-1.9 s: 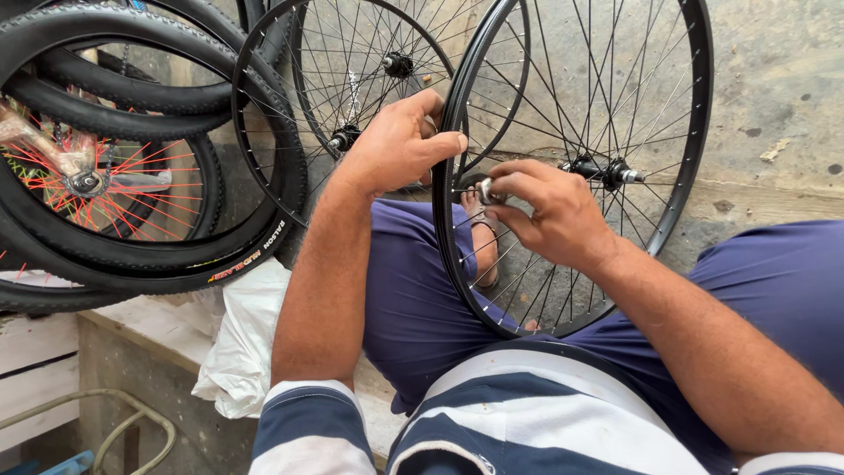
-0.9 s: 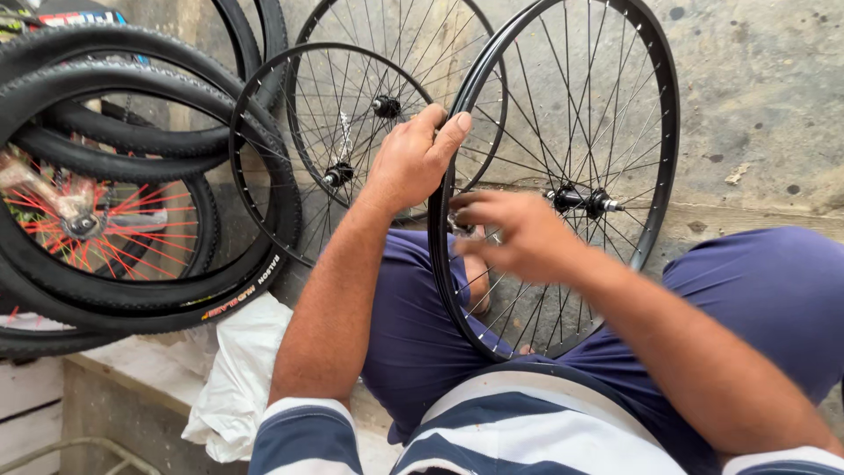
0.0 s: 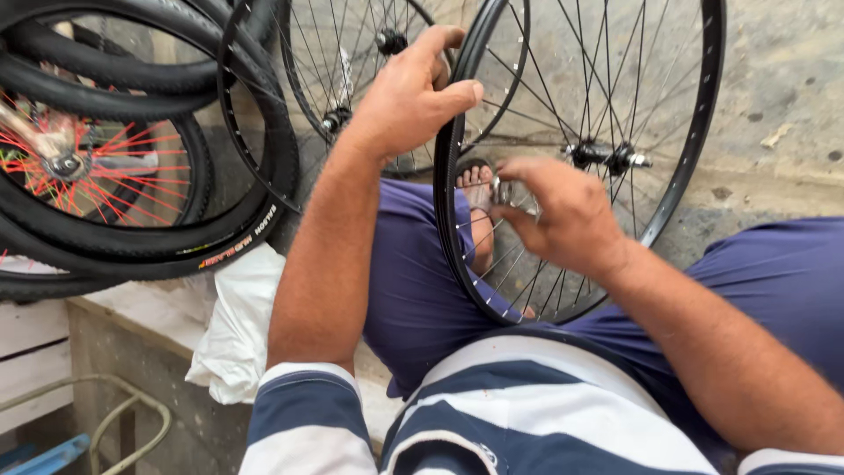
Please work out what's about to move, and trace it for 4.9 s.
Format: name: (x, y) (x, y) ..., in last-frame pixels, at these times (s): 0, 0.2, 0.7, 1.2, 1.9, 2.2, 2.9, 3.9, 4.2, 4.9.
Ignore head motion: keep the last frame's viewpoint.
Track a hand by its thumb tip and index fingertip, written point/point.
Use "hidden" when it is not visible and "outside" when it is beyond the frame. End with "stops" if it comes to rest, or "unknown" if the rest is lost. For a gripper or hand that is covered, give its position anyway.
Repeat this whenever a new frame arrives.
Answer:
small silver spoke wrench: (500, 191) (504, 168) (463, 185) (465, 191) (468, 199) (465, 203) (469, 196) stops
left hand: (472, 90)/(459, 42) (475, 96)/(462, 68) (471, 105)/(443, 139) (479, 55)/(457, 68) (489, 60)/(463, 79) (487, 60)/(460, 81) (492, 58)/(461, 81) (484, 58)/(455, 83) stops
right hand: (495, 210)/(501, 172) (500, 188)/(508, 153) (466, 187)/(459, 177) (446, 194)/(454, 184) (468, 222)/(462, 194) (459, 211)/(461, 181) (474, 220)/(457, 182) (468, 219)/(461, 181) (468, 202)/(475, 188) (462, 185)/(457, 181)

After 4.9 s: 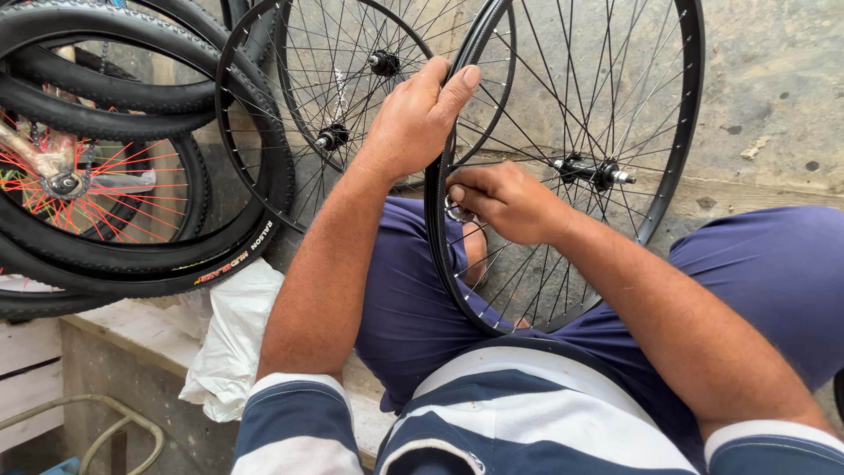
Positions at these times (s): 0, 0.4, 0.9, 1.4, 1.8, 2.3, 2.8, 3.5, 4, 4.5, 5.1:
small silver spoke wrench: (458, 207) (454, 205) (467, 256) (463, 211) (462, 216) (461, 223) (466, 233) (460, 220) (465, 235) (476, 199) (467, 213)
left hand: (471, 73)/(446, 101) (475, 73)/(446, 95) (469, 99)/(458, 59) (478, 95)/(449, 101) (484, 83)/(463, 79) (473, 76)/(449, 113) (478, 75)/(457, 107) (474, 66)/(455, 101) (500, 40)/(474, 9) (481, 97)/(461, 93) (487, 89)/(470, 76)
right hand: (454, 199)/(449, 195) (454, 220)/(464, 196) (470, 271)/(471, 253) (464, 222)/(458, 205) (459, 235)/(467, 226) (461, 232)/(460, 207) (473, 241)/(465, 217) (465, 240)/(464, 222) (476, 250)/(470, 234) (484, 218)/(479, 201) (476, 238)/(477, 211)

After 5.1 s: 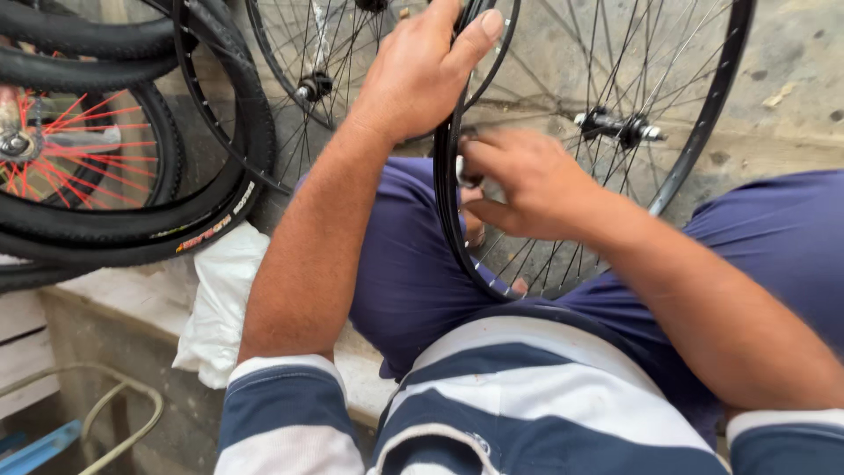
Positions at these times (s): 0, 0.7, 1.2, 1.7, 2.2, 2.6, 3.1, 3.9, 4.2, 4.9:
small silver spoke wrench: (467, 172) (468, 174) (468, 176) (470, 175) (471, 192) (478, 166) (472, 161) (468, 169) (466, 172) (465, 188)
left hand: (491, 24)/(470, 10) (495, 20)/(452, 45) (498, 12)/(456, 56) (495, 12)/(454, 57) (505, 19)/outside (492, 22)/(445, 67) (491, 22)/(443, 54) (483, 23)/(439, 50) (483, 8)/(469, 26) (500, 7)/(463, 44)
right hand: (476, 199)/(478, 170) (454, 184)/(465, 174) (462, 169)/(463, 142) (469, 208)/(460, 163) (477, 195)/(473, 185) (483, 187)/(484, 163) (474, 175)/(461, 141) (450, 175)/(457, 164) (483, 187)/(464, 150) (458, 175)/(459, 145)

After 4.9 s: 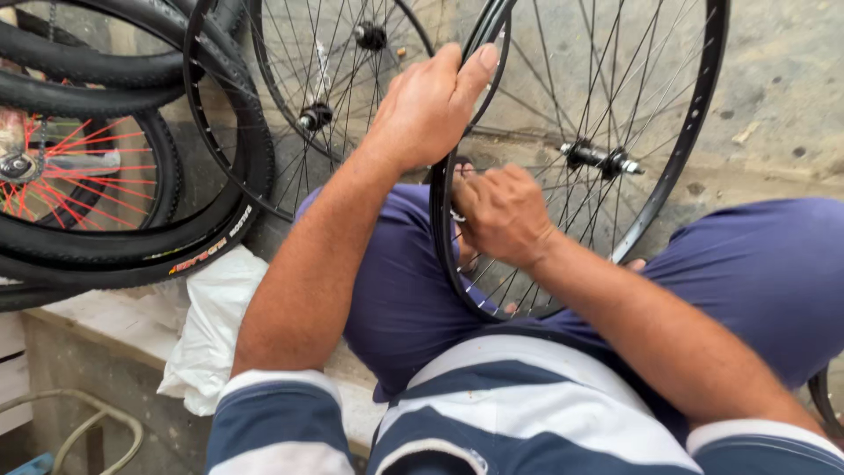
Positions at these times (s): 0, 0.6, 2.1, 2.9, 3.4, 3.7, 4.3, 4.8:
small silver spoke wrench: (458, 215) (458, 204) (460, 182) (455, 196) (459, 197) (462, 197) (458, 203) (456, 190)
left hand: (490, 51)/(456, 82) (488, 45)/(454, 74) (469, 86)/(439, 96) (480, 55)/(441, 91) (482, 52)/(437, 88) (488, 53)/(447, 79) (485, 55)/(443, 91) (491, 43)/(469, 18)
right hand: (451, 202)/(452, 174) (453, 220)/(464, 196) (470, 198)/(467, 176) (443, 195)/(450, 163) (448, 208)/(455, 196) (458, 225)/(443, 191) (457, 210)/(457, 183) (459, 206)/(453, 189)

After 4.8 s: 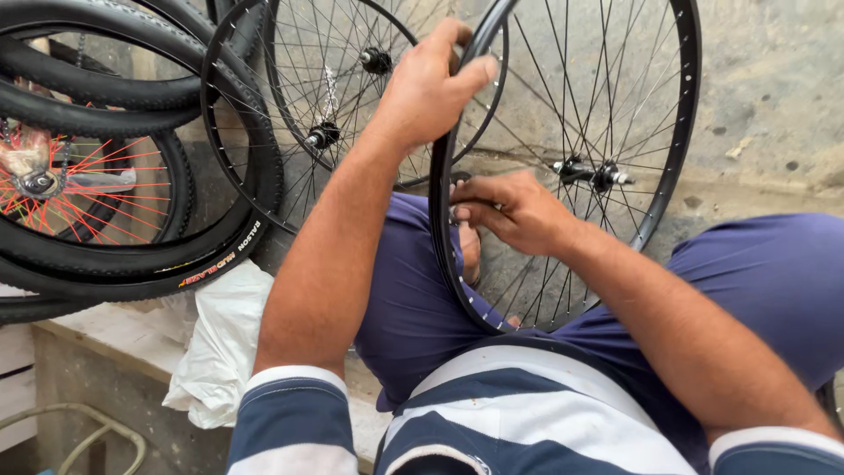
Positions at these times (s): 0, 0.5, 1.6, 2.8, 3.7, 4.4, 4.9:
small silver spoke wrench: (458, 205) (457, 195) (472, 194) hidden (480, 198) (482, 164) (459, 165)
left hand: (489, 66)/(469, 45) (473, 97)/(438, 132) (498, 65)/(467, 85) (475, 82)/(444, 103) (470, 78)/(442, 93) (452, 132)/(435, 153) (471, 54)/(455, 88)
right hand: (461, 220)/(455, 204) (465, 212)/(459, 191) (469, 196)/(447, 174) (445, 213)/(453, 205) (476, 214)/(478, 171) (479, 187)/(483, 167) (450, 182)/(436, 156)

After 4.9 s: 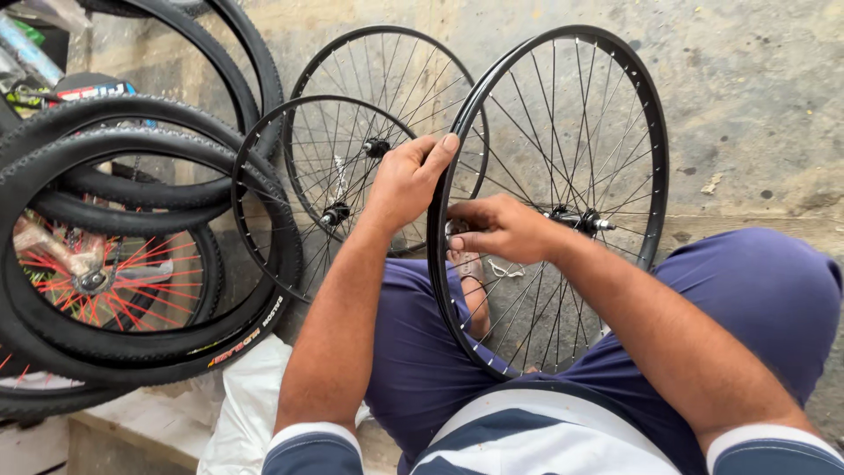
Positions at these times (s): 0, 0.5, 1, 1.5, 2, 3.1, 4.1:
small silver spoke wrench: (455, 228) (462, 246) (468, 264) (471, 261) (462, 255) (472, 233) (475, 238)
left hand: (453, 138)/(444, 165) (462, 141)/(445, 150) (482, 164)/(457, 176) (483, 162)/(457, 174) (471, 159)/(447, 176) (483, 153)/(455, 167) (485, 147)/(464, 149)
right hand: (448, 244)/(434, 223) (448, 250)/(454, 238) (477, 270)/(455, 257) (473, 278)/(481, 263) (461, 277)/(447, 253) (450, 222)/(436, 217) (474, 248)/(462, 218)

